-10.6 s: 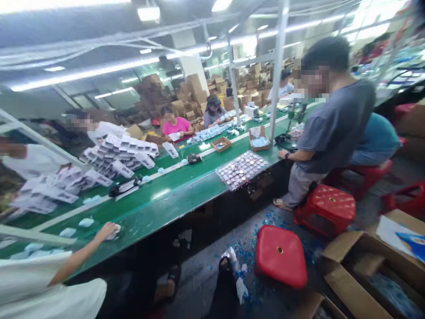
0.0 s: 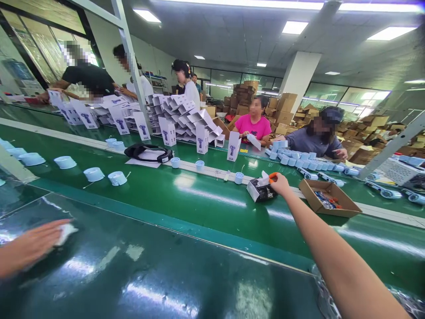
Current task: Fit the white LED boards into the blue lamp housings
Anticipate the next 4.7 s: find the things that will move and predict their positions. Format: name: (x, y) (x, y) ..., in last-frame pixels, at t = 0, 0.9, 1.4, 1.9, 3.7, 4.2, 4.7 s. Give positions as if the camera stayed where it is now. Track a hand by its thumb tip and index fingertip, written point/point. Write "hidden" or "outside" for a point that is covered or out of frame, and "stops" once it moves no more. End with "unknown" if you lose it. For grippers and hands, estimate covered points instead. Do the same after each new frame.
white wipe: (264, 179) (271, 178) (266, 172) (276, 165) outside outside outside
white wipe: hidden hidden hidden (273, 191) (280, 217) (263, 197) (236, 243)
right hand: (267, 180)/(268, 177) (272, 167)/(274, 171) (278, 161)/(280, 160) (295, 157)/(294, 159) outside unknown

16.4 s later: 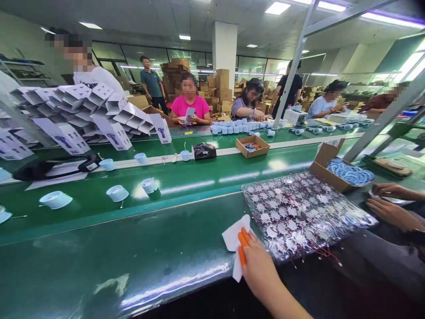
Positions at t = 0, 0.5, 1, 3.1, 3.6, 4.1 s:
white wipe: (237, 239) (235, 228) (237, 227) outside (48, 298) (84, 259)
blue lamp housing: (149, 185) (149, 185) (127, 186) outside stops
left hand: (171, 284)/(177, 271) (165, 180)/(159, 172) (134, 187)/(127, 184) unknown
right hand: (242, 249)/(237, 237) (239, 248)/(233, 239) (238, 248)/(233, 234) outside/(23, 317) (55, 305)/(56, 297) (88, 265)/(95, 262)

